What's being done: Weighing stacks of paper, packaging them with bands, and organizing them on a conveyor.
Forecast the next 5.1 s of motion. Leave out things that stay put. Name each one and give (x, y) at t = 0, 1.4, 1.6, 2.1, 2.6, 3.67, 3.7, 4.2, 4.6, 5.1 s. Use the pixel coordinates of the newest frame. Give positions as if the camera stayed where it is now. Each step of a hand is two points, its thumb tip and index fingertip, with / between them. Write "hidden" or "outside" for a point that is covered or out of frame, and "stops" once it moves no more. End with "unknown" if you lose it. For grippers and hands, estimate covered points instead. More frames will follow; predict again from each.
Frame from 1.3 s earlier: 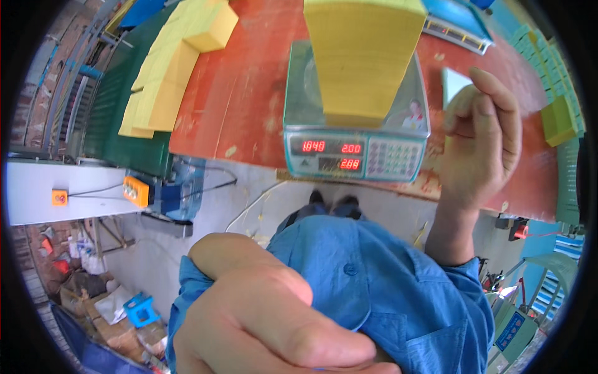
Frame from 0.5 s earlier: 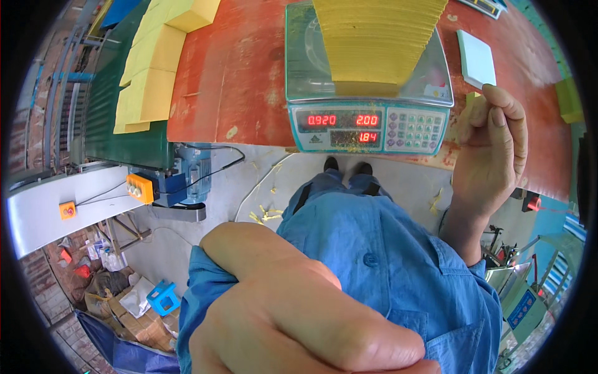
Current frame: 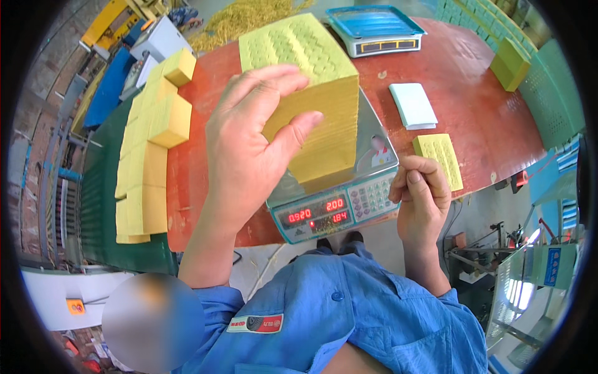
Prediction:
tall yellow paper stack: (308, 98) (308, 98) (308, 98) (308, 98) (308, 98) (371, 134) (386, 131) (496, 109) (518, 102) (513, 82)
left hand: (303, 113)/(300, 85) (414, 239)/(421, 218) (376, 236)/(378, 221) (291, 229)/(297, 223) (214, 88)/(248, 92) (315, 89)/(336, 103) (328, 88)/(348, 102) (494, 97)/(487, 104) (517, 91)/(511, 65) (507, 101)/(523, 86)
right hand: (414, 172)/(404, 161) (453, 165)/(448, 149) (447, 165)/(441, 150) (457, 159)/(459, 144) (363, 99)/(351, 92) (401, 188)/(384, 181) (413, 188)/(398, 178) (502, 139)/(491, 135) (515, 138)/(513, 135) (493, 123)/(493, 125)

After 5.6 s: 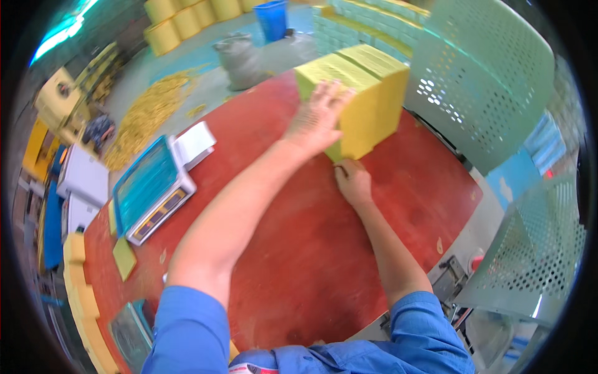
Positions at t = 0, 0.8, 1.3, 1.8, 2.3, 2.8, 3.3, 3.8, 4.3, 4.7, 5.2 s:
yellow paper stack: (86, 301) (86, 301) (86, 301) (95, 293) (123, 359) outside (108, 339) (129, 358) stops
yellow paper stack: (101, 351) (101, 351) (101, 351) (101, 351) (101, 351) (101, 351) (101, 351) (101, 351) (106, 350) (115, 365) (132, 372)
left hand: (344, 135)/(356, 93) (137, 360)/(122, 347) (92, 316)/(90, 310) (89, 282)/(85, 274) (122, 352)/(111, 338) outside (111, 332)/(116, 323) (116, 361)/(118, 354) (99, 345)/(95, 343) (119, 360)/(111, 351) outside
right hand: (341, 168)/(342, 166) outside outside outside outside outside (108, 337)/(99, 326) (116, 362)/(106, 356) (139, 366)/(135, 363) (113, 361)/(106, 357) (131, 369)/(125, 356)

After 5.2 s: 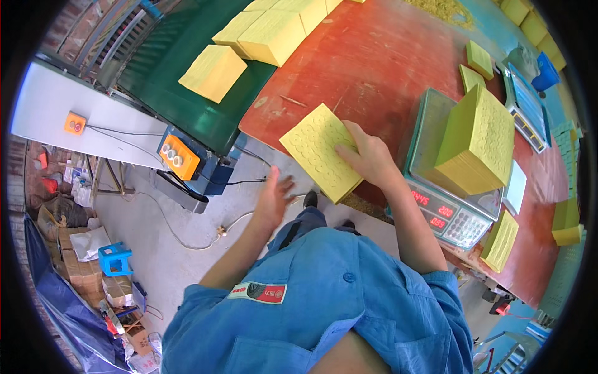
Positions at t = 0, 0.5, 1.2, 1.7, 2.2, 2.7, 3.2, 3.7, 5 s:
yellow paper stack: (324, 152) (332, 175) (518, 127) (517, 134) (509, 129) (503, 122) (505, 137) stops
left hand: (274, 164)/(284, 162) (314, 186)/(308, 155) (519, 90)/(499, 94) (516, 98)/(494, 99) (482, 72)/(481, 93) (449, 84)/(450, 89) (397, 213)/(407, 199) (388, 195)/(398, 190) (484, 264)/(493, 260)
right hand: (340, 150)/(349, 126) (352, 184)/(372, 156) (533, 126)/(519, 117) (530, 133)/(516, 122) (521, 137)/(505, 122) (518, 152)/(501, 134) (472, 253)/(460, 244) (470, 250)/(463, 242) (493, 287)/(494, 281)

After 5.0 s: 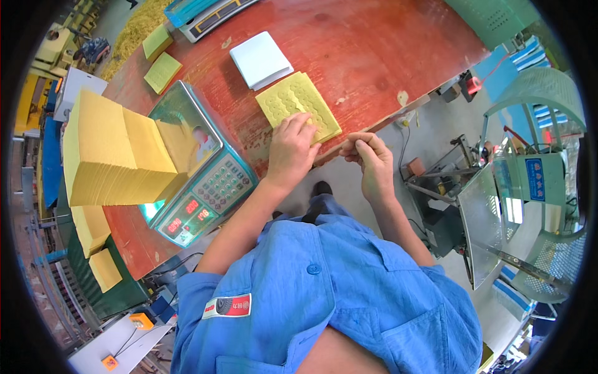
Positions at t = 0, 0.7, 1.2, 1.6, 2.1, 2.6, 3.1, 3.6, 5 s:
yellow paper stack: (154, 157) (154, 157) (154, 157) (154, 157) (154, 157) (154, 157) (154, 157) (154, 157) (189, 172)
yellow paper stack: (101, 150) (101, 150) (101, 150) (101, 150) (101, 150) (101, 150) (101, 150) (101, 150) (144, 132)
few embossed yellow sheets: (298, 107) (301, 108) (192, 137) (50, 147) (49, 138) (75, 137) (81, 133) (72, 150) (145, 98)
left hand: (315, 145)/(315, 131) (309, 148)/(312, 141) (166, 191)/(180, 187) (42, 180)/(51, 176) (46, 165)/(56, 156) (68, 159)/(75, 168) (73, 152)/(80, 167) (64, 211)/(74, 218) (147, 173)/(157, 155)
right hand: (359, 143)/(349, 138) (339, 119)/(335, 113) (249, 142)/(227, 116) (64, 118)/(64, 108) (54, 120)/(57, 107) (84, 115)/(86, 93) (96, 111)/(95, 99) (88, 125)/(85, 125) (198, 138)/(191, 128)

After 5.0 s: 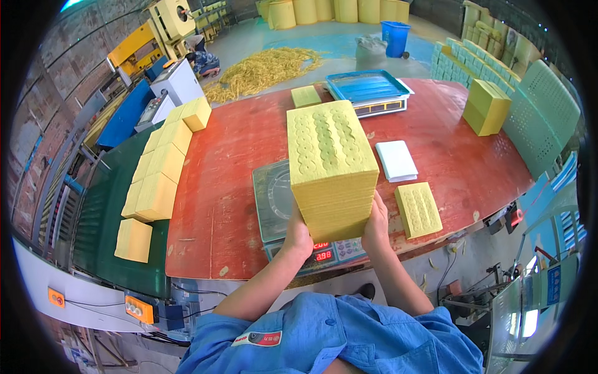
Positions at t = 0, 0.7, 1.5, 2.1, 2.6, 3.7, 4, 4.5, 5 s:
yellow paper stack: (336, 215) (346, 218) (485, 174) (492, 157) (476, 122) hidden hidden hidden hidden
yellow paper stack: (331, 164) (325, 164) (469, 149) (481, 136) (469, 103) hidden hidden hidden hidden
few embossed yellow sheets: (330, 140) (316, 147) (466, 142) (478, 131) (468, 93) hidden hidden hidden hidden
yellow paper stack: (156, 196) (156, 196) (156, 196) (156, 196) (156, 196) (156, 196) (157, 191) (170, 192) (185, 197)
left hand: (301, 195)/(309, 188) (310, 157)/(321, 158) (478, 145)/(471, 149) (492, 157)/(500, 137) (476, 115)/(481, 98) (238, 214)/(232, 198) (155, 196)/(147, 193) (164, 192)/(157, 188) (176, 187)/(179, 189)
right hand: (367, 193)/(358, 184) (364, 218)/(347, 217) (486, 180)/(477, 178) (473, 179)/(476, 181) (465, 140)/(468, 142) (276, 214)/(273, 215) (163, 185)/(159, 178) (168, 184)/(163, 179) (188, 185)/(199, 177)

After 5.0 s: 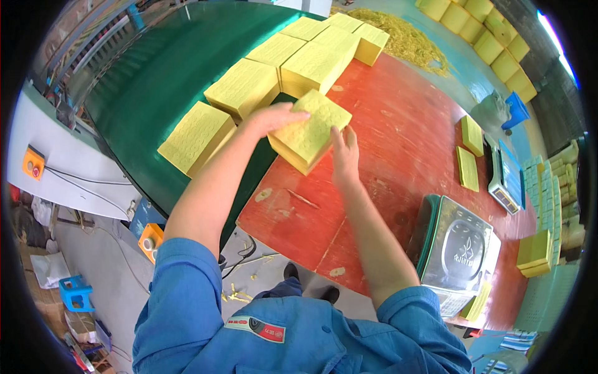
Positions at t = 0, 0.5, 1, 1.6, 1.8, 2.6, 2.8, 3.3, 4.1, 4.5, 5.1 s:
yellow paper stack: (309, 131) (349, 267) (348, 286) (485, 238) stops
yellow paper stack: (311, 70) (311, 70) (311, 70) (311, 70) (311, 70) (311, 70) (318, 65) (325, 92) (361, 207) (342, 205) (323, 251)
left hand: (317, 118)/(305, 114) (349, 264)/(337, 237) (341, 274)/(340, 252) (467, 230)/(470, 230) (448, 247)/(450, 256) (400, 150)/(405, 127) (327, 77)/(318, 59) (321, 80)/(317, 66) (382, 178)/(390, 151) (331, 201)/(326, 188) (316, 267)/(323, 258)
right hand: (339, 131)/(349, 126) (371, 288)/(375, 270) (370, 304)/(361, 300) (504, 252)/(506, 242) (492, 252)/(496, 242) (427, 164)/(433, 137) (360, 85)/(364, 67) (315, 59)/(316, 61) (390, 210)/(398, 213) (368, 220)/(378, 199) (353, 282)/(369, 254)

